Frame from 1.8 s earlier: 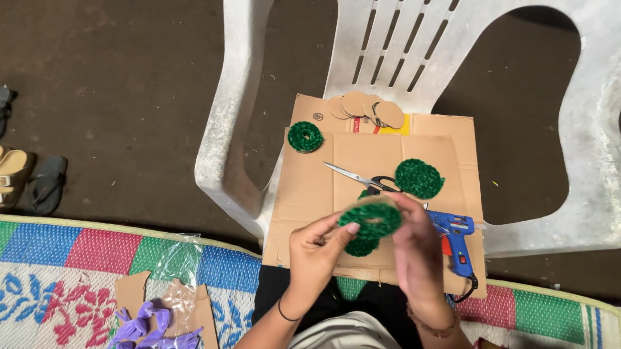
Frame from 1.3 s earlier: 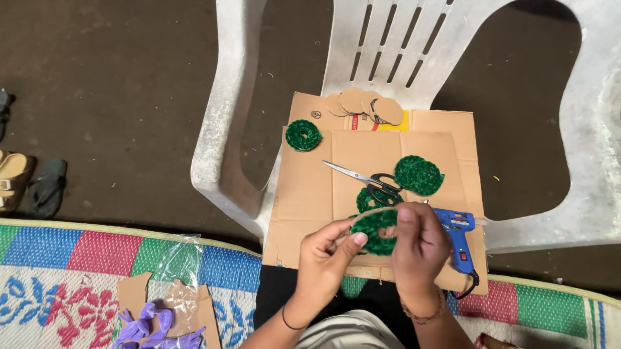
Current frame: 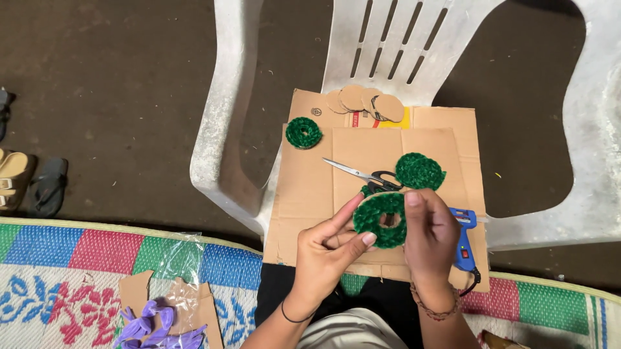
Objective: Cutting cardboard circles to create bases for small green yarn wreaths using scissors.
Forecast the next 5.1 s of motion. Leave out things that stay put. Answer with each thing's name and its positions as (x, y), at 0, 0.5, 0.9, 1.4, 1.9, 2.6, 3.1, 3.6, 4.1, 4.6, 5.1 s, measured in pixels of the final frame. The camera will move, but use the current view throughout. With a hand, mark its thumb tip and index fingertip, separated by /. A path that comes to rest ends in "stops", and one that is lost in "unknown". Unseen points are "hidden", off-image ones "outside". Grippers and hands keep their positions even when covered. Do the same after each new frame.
green yarn ring: (381, 220) (380, 217) (377, 211) (376, 209) (377, 205) (368, 200) (382, 208) stops
cardboard disc with center hole: (381, 216) (380, 214) (378, 209) (378, 208) (378, 204) (368, 197) (382, 206) (381, 199) (382, 203) (383, 205) (384, 200)
left hand: (370, 244)/(360, 199) (367, 240)/(358, 197) (363, 231)/(351, 191) (362, 228)/(351, 187) (364, 221)/(355, 196) (351, 213)/(343, 190) (360, 219)/(358, 195) (363, 219)/(357, 194) (367, 224)/(358, 191) (367, 226)/(364, 200) (377, 236)/(368, 194)
right hand: (413, 198)/(402, 206) (412, 196)/(401, 204) (404, 196)/(391, 200) (403, 196)/(389, 193) (407, 199)/(400, 194) (431, 220)/(423, 197) (406, 222)/(401, 204) (400, 221)/(398, 199) (399, 224)/(426, 188) (401, 229)/(406, 208) (401, 228)/(409, 201)

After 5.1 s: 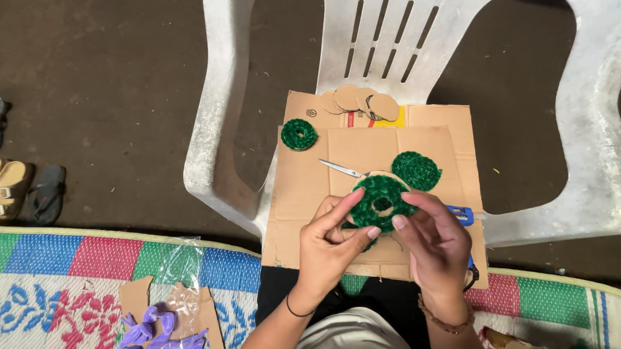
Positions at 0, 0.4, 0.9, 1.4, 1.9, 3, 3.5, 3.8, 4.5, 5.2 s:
green yarn ring: (379, 203) (376, 201) (337, 184) (328, 192) (319, 183) (368, 216) (369, 219) (366, 204) (351, 189) (345, 189)
cardboard disc with center hole: (379, 199) (376, 198) (337, 181) hidden hidden (367, 212) (369, 215) (363, 199) (348, 184) (344, 186)
black-handled scissors: (361, 175) (361, 175) (361, 175) (365, 178) (417, 187) (445, 231) (434, 239) (425, 242) (426, 233) (426, 227)
left hand: (374, 234)/(364, 193) (366, 229)/(359, 194) (334, 211)/(319, 178) (320, 213)/(304, 181) (306, 210)/(315, 180) (350, 243)/(382, 222) (346, 247)/(381, 224) (343, 234)/(370, 208) (335, 215)/(346, 182) (333, 212)/(337, 179)
right hand: (397, 226)/(405, 199) (410, 234)/(422, 194) (435, 238)/(429, 219) (393, 198)/(382, 174) (460, 207)/(453, 171) (506, 252)/(464, 192) (487, 251)/(462, 213) (470, 249)/(452, 221) (478, 261)/(453, 210) (471, 257)/(473, 217)

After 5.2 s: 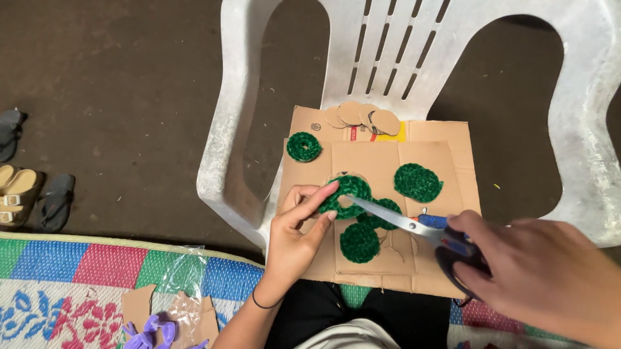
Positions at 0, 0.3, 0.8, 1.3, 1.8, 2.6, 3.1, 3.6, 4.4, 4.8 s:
green yarn ring: (345, 197) (350, 201) (360, 210) (369, 216) (360, 200) (354, 190) (361, 201) (359, 202) (366, 203) (384, 203)
cardboard disc with center hole: (344, 194) (350, 197) (360, 204) (368, 210) (358, 196) (353, 186) (358, 196) stops
black-handled scissors: (420, 229) (422, 236) (426, 240) (430, 246) (418, 248) (412, 249) (421, 262) (427, 259) (461, 194) (441, 183)
left hand: (334, 219)/(338, 187) (337, 221)/(343, 192) (340, 226)/(354, 205) (344, 234)/(364, 218) (342, 223)/(352, 196) (344, 215)/(341, 183) (348, 224)/(346, 192) (347, 222)/(343, 193) (354, 224)/(349, 192) (363, 230)/(358, 195)
right hand: (468, 264)/(469, 226) (466, 267)/(467, 226) (469, 271)/(466, 221) (475, 277)/(465, 227) (463, 271)/(449, 239) (445, 278)/(448, 241) (457, 305)/(454, 264) (454, 271)/(454, 290) (421, 236)/(452, 188) (400, 216)/(423, 189)

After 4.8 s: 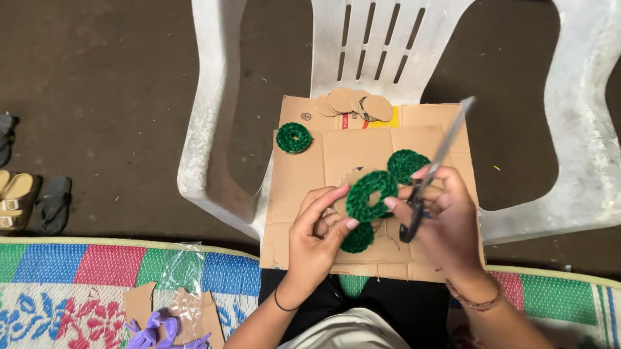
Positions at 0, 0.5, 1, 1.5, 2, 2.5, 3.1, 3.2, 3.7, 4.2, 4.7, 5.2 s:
cardboard disc with center hole: (351, 190) (334, 184) (381, 226) (378, 230) (376, 223) (346, 180) (372, 236) (365, 229) (368, 249) (364, 253) (359, 253) (356, 262)
black-handled scissors: (432, 173) (414, 175) (455, 207) (428, 223) (418, 209) (442, 224) (391, 281) (388, 278) (404, 291) (394, 280) stops
left hand: (355, 223)/(347, 189) (323, 199)/(306, 180) (369, 255)/(367, 251) (354, 226)/(360, 223) (354, 219)/(363, 230) (328, 199)/(323, 189) (347, 233)/(345, 233) (338, 229)/(340, 226) (351, 243)/(350, 236) (315, 213)/(325, 185) (346, 229)/(342, 229) (341, 230)/(340, 233)
right hand: (391, 208)/(415, 179) (400, 202)/(419, 180) (403, 247)/(423, 205) (392, 244)/(421, 209) (386, 231)/(411, 198) (424, 246)/(419, 217) (378, 324)/(379, 276) (382, 327)/(382, 274) (398, 334)/(408, 296) (393, 319)/(396, 277) (392, 318)/(397, 278) (386, 310)/(395, 272)

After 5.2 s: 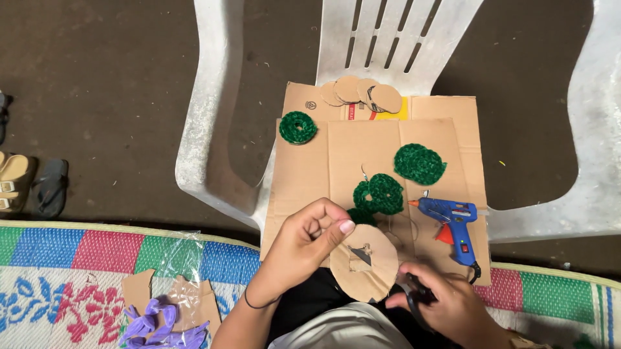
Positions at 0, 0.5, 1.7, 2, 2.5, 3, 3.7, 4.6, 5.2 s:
cardboard disc with center hole: (364, 262) (361, 255) (373, 234) (371, 239) (374, 253) (375, 253) (374, 244) (378, 226) (402, 254)
black-handled scissors: (401, 282) (406, 268) (452, 252) (455, 255) (454, 262) (463, 273) (450, 276) (455, 262) (450, 275)
left hand: (349, 228)/(347, 231) (349, 225)/(351, 222) (354, 221)/(361, 206) (350, 225)/(358, 208) (356, 238)/(361, 224) (359, 234)/(366, 214) (357, 247)/(373, 207) (357, 233)/(356, 228) (377, 249)/(384, 225)
right hand: (390, 308)/(401, 271) (397, 273)/(414, 241) (499, 266)/(496, 228) (497, 252)/(498, 228) (476, 304)/(471, 260) (467, 314)/(460, 294) (446, 309)/(443, 286) (440, 302)/(445, 237) (457, 313)/(458, 273)

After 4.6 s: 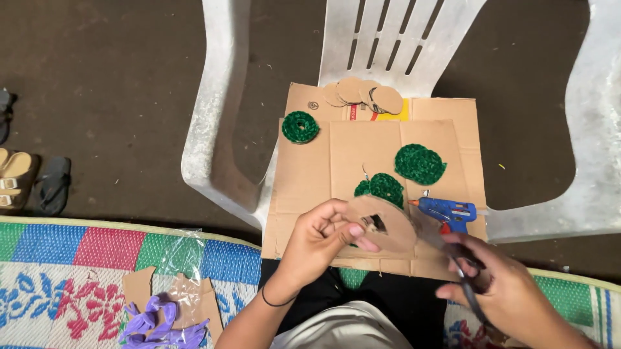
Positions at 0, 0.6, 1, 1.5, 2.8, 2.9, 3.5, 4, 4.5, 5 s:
cardboard disc with center hole: (378, 224) (402, 250) (400, 260) (381, 277) (394, 261) (392, 256) (391, 278) (357, 265) (398, 261) (368, 211)
black-handled scissors: (454, 262) (449, 275) (445, 279) (436, 288) (443, 283) (440, 280) (431, 286) (430, 289) (440, 295) (436, 264)
left hand: (358, 231)/(358, 226) (378, 246)/(385, 222) (370, 244)/(381, 231) (370, 260)/(381, 241) (370, 252)/(381, 233) (369, 246)/(380, 227) (369, 259)/(379, 238) (358, 257)/(368, 247) (365, 258)/(366, 241) (352, 230)/(350, 234)
right hand: (439, 300)/(444, 237) (456, 311)/(457, 272) (451, 319)/(453, 277) (430, 320)/(439, 281) (445, 318)/(446, 279) (441, 314)/(443, 277) (425, 305)/(434, 274) (410, 323)/(414, 291) (428, 324)/(433, 280) (432, 305)/(425, 259)

